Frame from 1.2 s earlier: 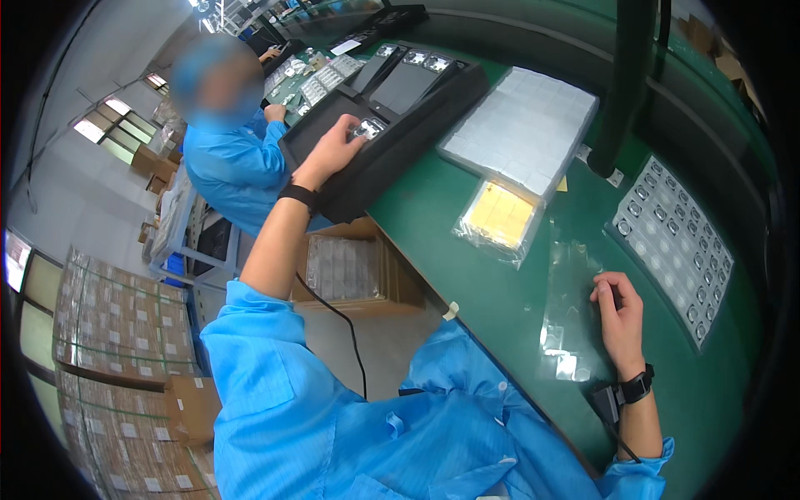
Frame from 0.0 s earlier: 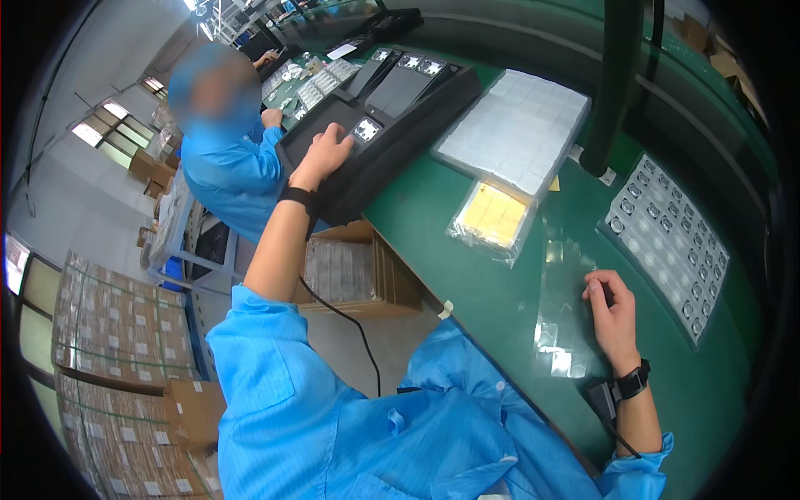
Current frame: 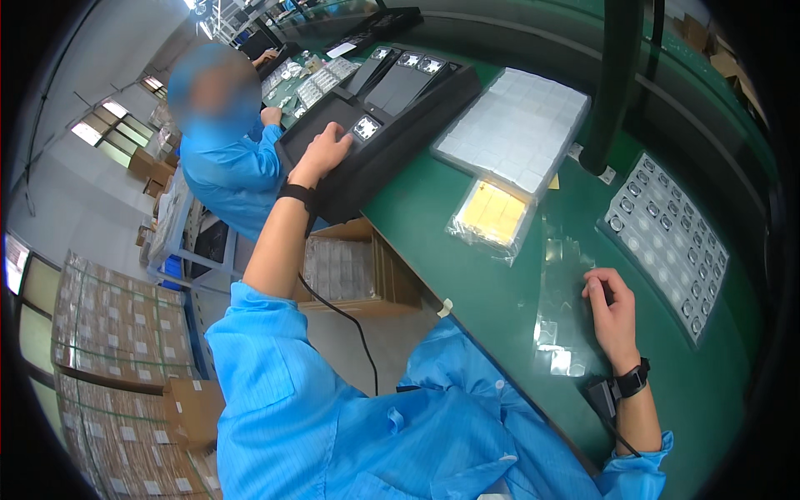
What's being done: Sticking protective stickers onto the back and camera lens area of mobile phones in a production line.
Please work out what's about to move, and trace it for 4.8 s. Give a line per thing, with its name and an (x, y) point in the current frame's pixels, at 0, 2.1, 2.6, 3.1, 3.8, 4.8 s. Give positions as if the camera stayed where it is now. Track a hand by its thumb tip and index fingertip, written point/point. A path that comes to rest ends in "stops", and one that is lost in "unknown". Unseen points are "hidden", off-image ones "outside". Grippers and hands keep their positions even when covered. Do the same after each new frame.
left hand: (348, 138)/(339, 130) (189, 498)/(89, 439) (444, 317)/(445, 305) (488, 358)/(494, 353) (491, 331)/(492, 317) (487, 317)/(495, 314)

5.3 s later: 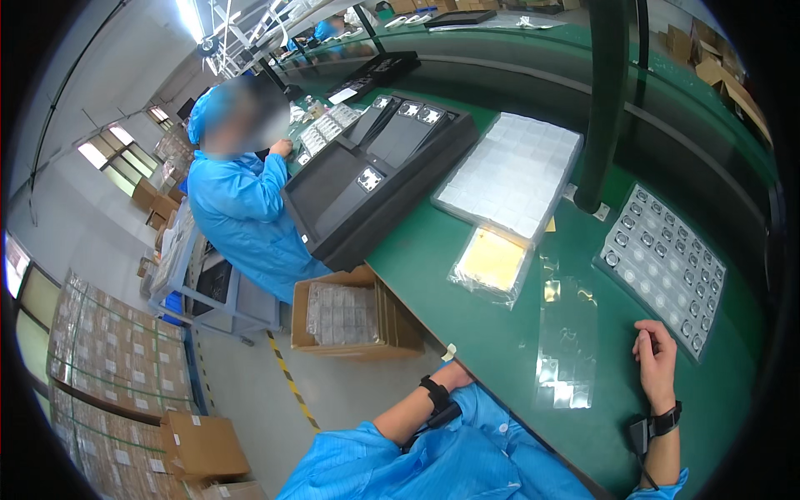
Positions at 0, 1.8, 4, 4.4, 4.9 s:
left hand: (488, 354)/(495, 351) (505, 352)/(510, 343) (553, 377)/(561, 335) (565, 353)/(554, 310) (562, 358)/(570, 318)
right hand: (643, 333)/(636, 329) (643, 331)/(636, 327) (637, 347)/(630, 344) (640, 345)/(633, 342) (654, 321)/(647, 317)

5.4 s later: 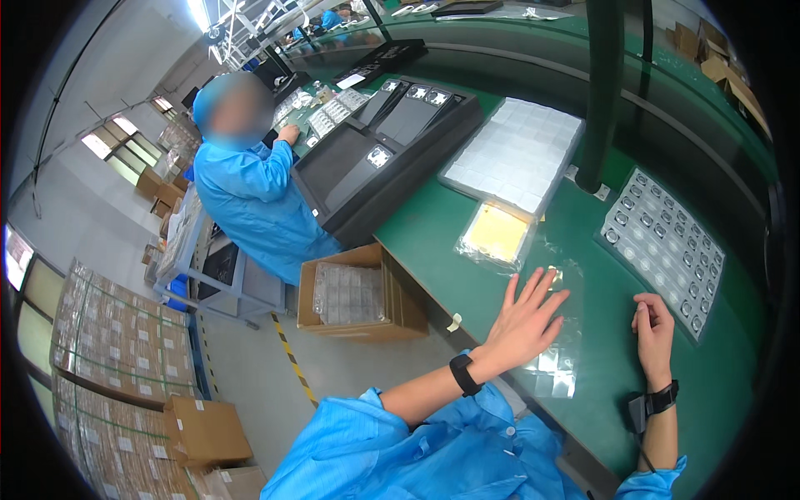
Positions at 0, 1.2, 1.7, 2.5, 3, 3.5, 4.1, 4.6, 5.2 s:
left hand: (557, 319)/(564, 291) (553, 313)/(559, 294) (567, 313)/(574, 289) (534, 296)/(542, 290) (535, 299)/(542, 292) (535, 299)/(542, 293) (529, 300)/(538, 294) (515, 289)/(525, 288) (511, 283)/(520, 280)
right hand: (641, 304)/(634, 302) (638, 305)/(632, 304) (644, 305)/(638, 302) (644, 306)/(638, 304) (644, 306)/(637, 304) (643, 307)/(637, 304) (637, 308)/(632, 302) (630, 304)/(624, 298) (663, 305)/(661, 292)

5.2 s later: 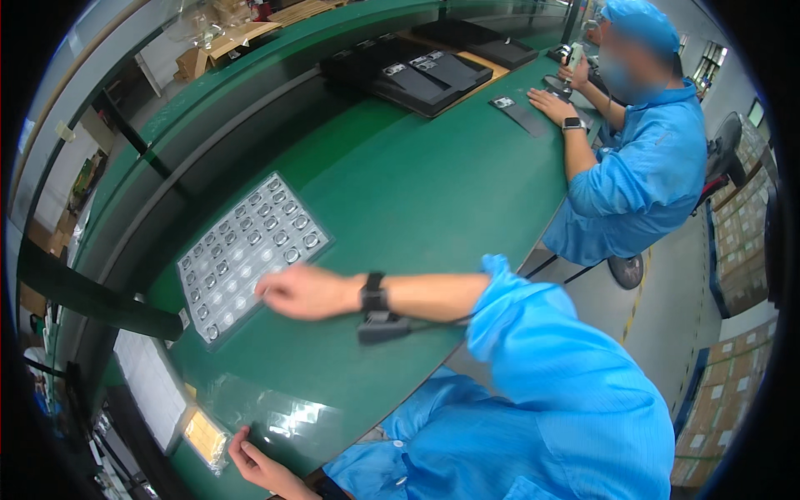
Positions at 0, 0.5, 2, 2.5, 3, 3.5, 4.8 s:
pale green phone back cover with dark inner side: (518, 116) (511, 109) (335, 275) (257, 450) (263, 443) (263, 444) (243, 465)
small black camera lens ring: hidden hidden (202, 289) (202, 289) (202, 289) (196, 288) (223, 445)
left hand: (244, 442)/(245, 430) (256, 466)/(250, 457) (263, 439)/(259, 423) (246, 438)/(253, 411) (257, 435)/(261, 409) (254, 439)/(257, 412) (247, 420)/(230, 410)
right hand: (276, 292)/(267, 289) (507, 119)/(522, 101) (375, 282)/(362, 248) (207, 289)/(207, 276) (221, 279)/(219, 265) (206, 279)/(212, 280) (240, 427)/(236, 424)

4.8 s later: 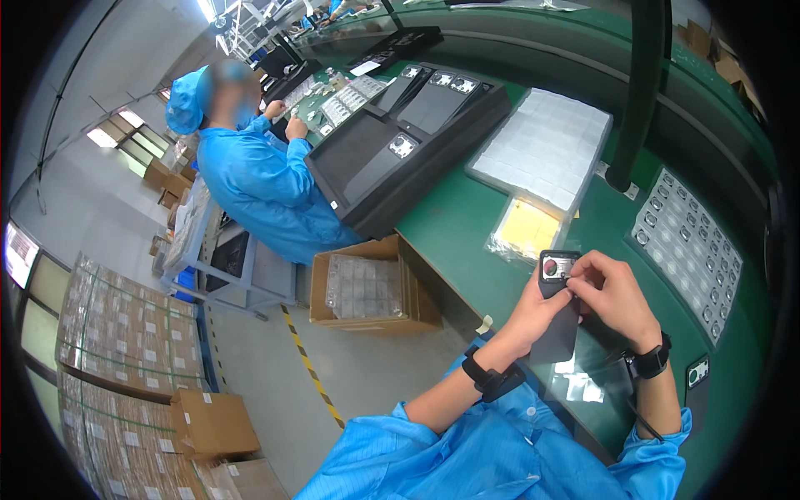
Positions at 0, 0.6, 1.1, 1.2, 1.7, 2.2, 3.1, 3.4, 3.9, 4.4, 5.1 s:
pale green phone back cover with dark inner side: (556, 307) (547, 314) (550, 314) (550, 314) (557, 322) (568, 262) (490, 339) (479, 324) (540, 316) (570, 304) (558, 293)
small yellow sticker: (576, 214) (576, 214) (576, 214) (576, 214) (576, 214) (576, 214) (576, 214) (576, 214) (576, 214) (576, 214) (578, 239)
left hand: (573, 289)/(572, 264) (555, 301)/(563, 265) (559, 293)/(562, 260) (549, 279)/(559, 259) (542, 270)/(573, 271) (585, 267)/(565, 217) (490, 319)/(505, 306) (473, 300)/(491, 291) (545, 284)/(563, 274) (565, 267)/(584, 264) (555, 257)/(575, 252)
right hand: (577, 289)/(574, 281) (568, 274)/(568, 267) (558, 282)/(559, 266) (563, 273)/(565, 252) (566, 279)/(565, 260) (596, 258)/(586, 243) (594, 275)/(586, 269) (583, 349)/(587, 324) (594, 212)/(588, 204) (601, 223)/(597, 213) (593, 227)/(585, 219)

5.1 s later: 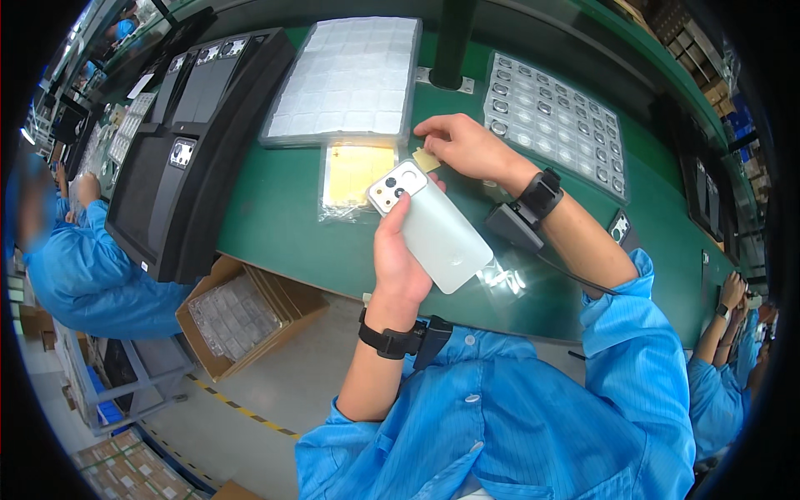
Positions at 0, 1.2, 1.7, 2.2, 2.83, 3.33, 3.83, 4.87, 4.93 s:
pale green phone back cover with dark inner side: (430, 227) (433, 222) (446, 221) (438, 216) (437, 217) (459, 267) (494, 284) (488, 303) (490, 302)
small yellow sticker: (426, 160) (438, 156) (410, 169) (417, 164) (580, 154) hidden (701, 331) (695, 348) (694, 346)
left hand: (408, 193)/(427, 175) (410, 190)/(430, 173) (422, 193)/(443, 177) (417, 188)/(434, 174) (421, 186)/(443, 167) (455, 227)/(475, 196) (489, 240)/(504, 215) (489, 249)/(496, 226) (493, 254)/(498, 228)
right hand: (436, 139)/(421, 133) (441, 152)/(445, 150) (450, 151)/(447, 139) (442, 151)/(442, 149) (507, 111)/(502, 108) (546, 200)/(533, 176) (547, 220)/(540, 208) (538, 232)/(537, 227) (537, 232)/(536, 224)

